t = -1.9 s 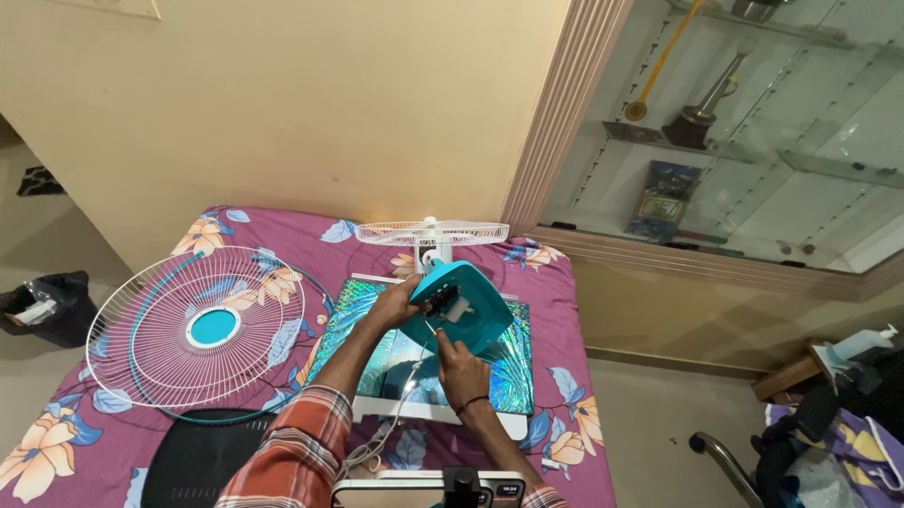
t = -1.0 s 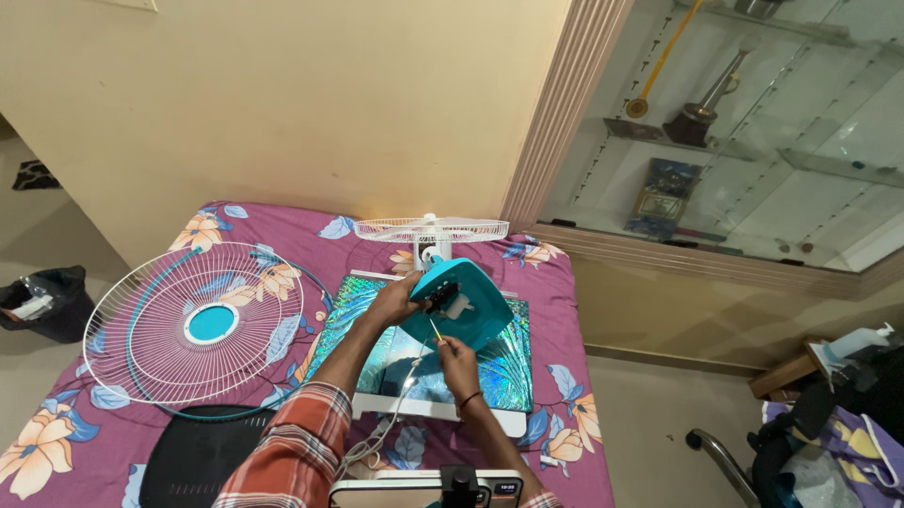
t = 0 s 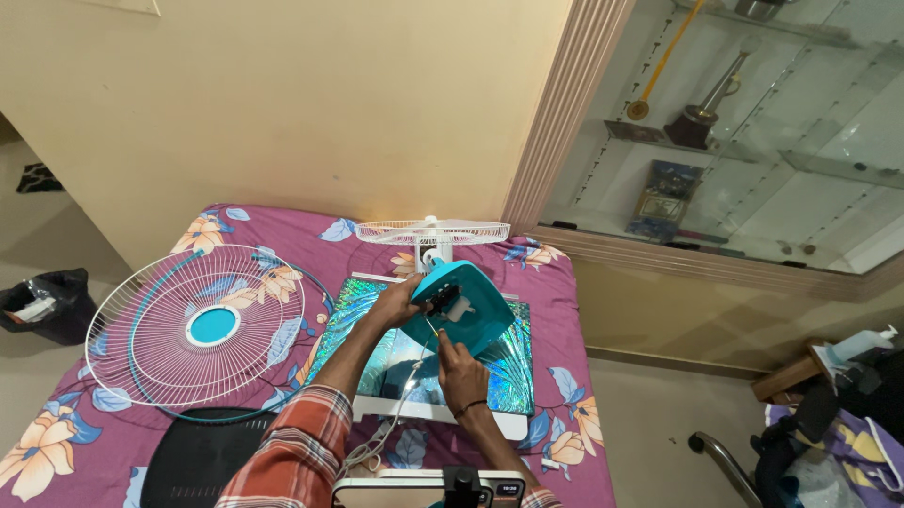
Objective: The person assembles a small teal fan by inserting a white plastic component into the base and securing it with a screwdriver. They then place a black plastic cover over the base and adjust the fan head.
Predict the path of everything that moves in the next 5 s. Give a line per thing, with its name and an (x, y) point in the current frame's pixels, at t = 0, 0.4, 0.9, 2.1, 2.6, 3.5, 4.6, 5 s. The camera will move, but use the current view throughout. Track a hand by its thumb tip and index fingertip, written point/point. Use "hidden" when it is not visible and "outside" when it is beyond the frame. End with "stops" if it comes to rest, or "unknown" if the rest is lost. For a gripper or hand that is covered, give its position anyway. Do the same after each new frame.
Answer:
right hand: (441, 352)/(442, 331) (443, 355)/(440, 332) (441, 342)/(427, 342) (446, 353)/(440, 331) (436, 337)/(430, 338) (443, 350)/(444, 330) (440, 342)/(427, 345) (444, 343)/(431, 345)

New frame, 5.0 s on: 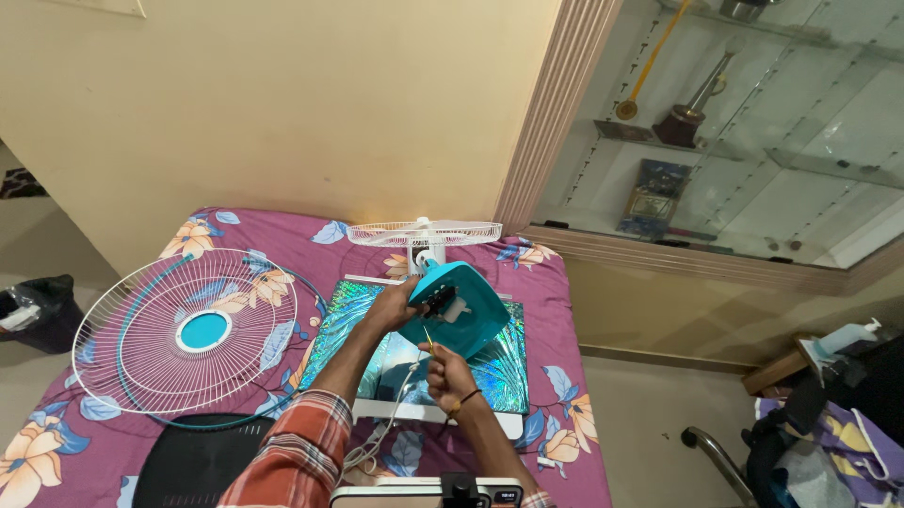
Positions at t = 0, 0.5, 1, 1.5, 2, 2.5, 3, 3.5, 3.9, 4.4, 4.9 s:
right hand: (437, 346)/(424, 348) (436, 348)/(440, 333) (437, 349)/(440, 333) (441, 360)/(438, 332) (435, 337)/(425, 341) (436, 358)/(436, 332) (431, 336)/(429, 334) (441, 338)/(425, 341) (438, 350)/(441, 338) (442, 344)/(441, 330) (434, 346)/(439, 343)

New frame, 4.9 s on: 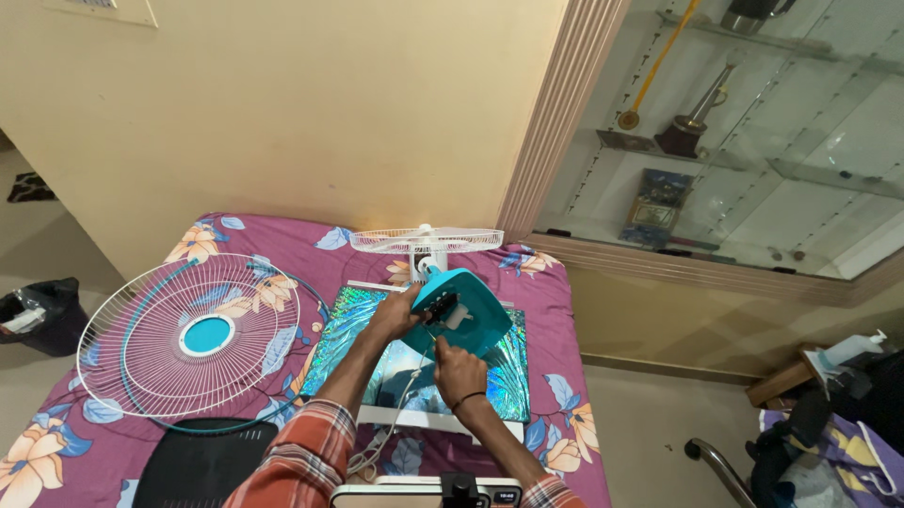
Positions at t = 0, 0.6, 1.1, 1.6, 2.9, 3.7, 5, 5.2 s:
yellow-handled screwdriver: (436, 341) (434, 348) (440, 346) (439, 345) (433, 348) (474, 361) (505, 387) (494, 381)
left hand: (428, 317)/(423, 289) (430, 319)/(423, 291) (430, 320)/(426, 293) (427, 320)/(423, 289) (430, 320)/(421, 288) (423, 320)/(408, 287) (461, 317)/(495, 286) (431, 324)/(463, 284)
right hand: (437, 352)/(442, 349) (442, 343)/(430, 351) (444, 344)/(441, 346) (439, 354)/(441, 342) (439, 343)/(428, 356) (478, 364)/(466, 370) (502, 402)/(506, 384) (491, 395)/(494, 378)

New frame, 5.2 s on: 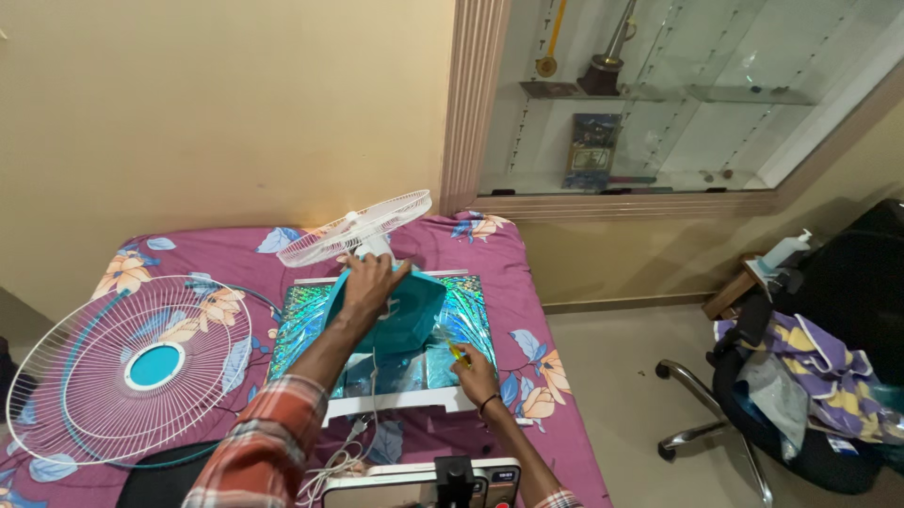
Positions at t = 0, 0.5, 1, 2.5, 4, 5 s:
teal and white table fan: (379, 275) (364, 281) (357, 282) (345, 283) stops
yellow-handled screwdriver: (456, 351) (405, 339) (401, 333) (374, 322) (376, 341) (375, 337)
left hand: (380, 308)/(405, 262) (364, 323)/(358, 282) (349, 324)/(349, 313) (342, 335)/(338, 321) stops
right hand: (454, 366)/(455, 348) (407, 350)/(407, 334) (397, 341)/(403, 331) (364, 326)/(371, 323) (375, 348)/(378, 336) (374, 339)/(387, 346)

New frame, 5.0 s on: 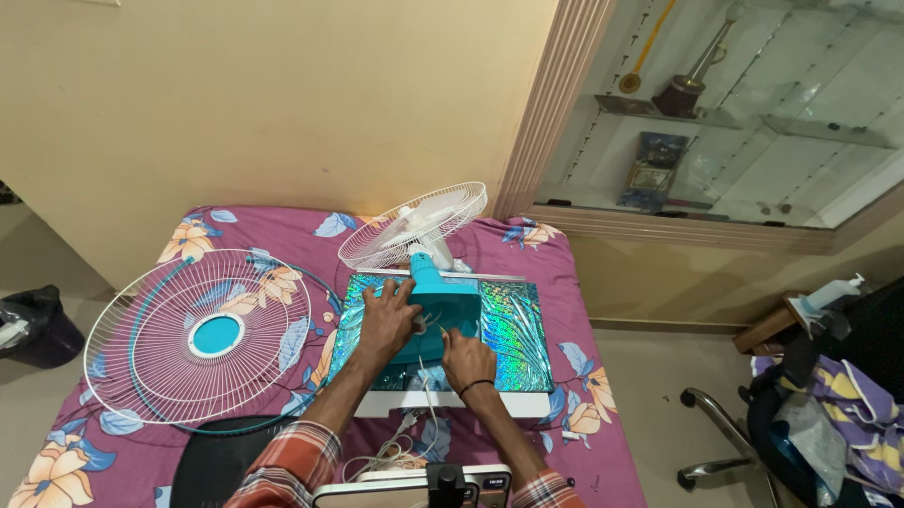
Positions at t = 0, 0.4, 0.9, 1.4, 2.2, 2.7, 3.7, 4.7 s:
right hand: (445, 335)/(454, 343) (445, 337)/(432, 347) (456, 333)/(446, 335) (447, 343)/(448, 330) (448, 345)/(449, 334) (450, 343)/(449, 332) (447, 340)/(433, 349) (443, 336)/(432, 345)

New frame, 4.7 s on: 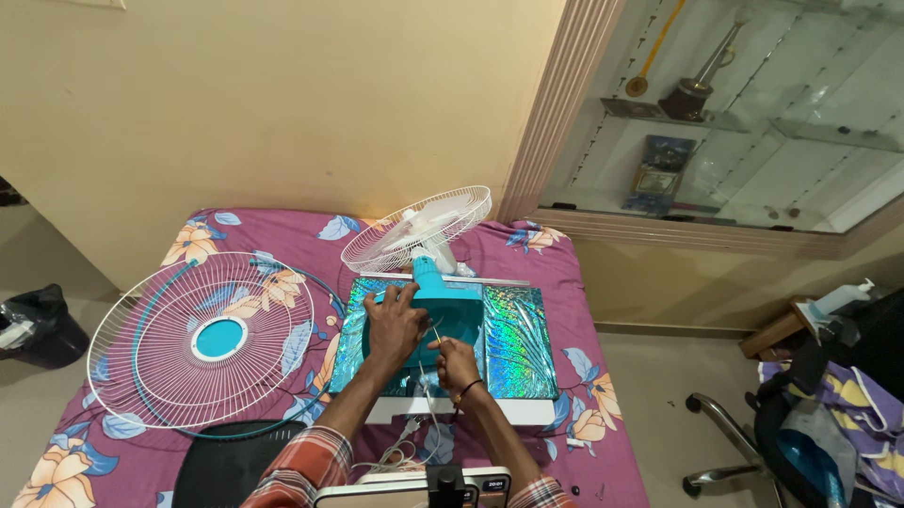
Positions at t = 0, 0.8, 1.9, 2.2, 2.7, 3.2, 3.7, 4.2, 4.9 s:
right hand: (445, 341)/(433, 349) (449, 334)/(436, 345) (442, 340)/(430, 342) (445, 335)/(429, 336) (447, 349)/(448, 332) stops

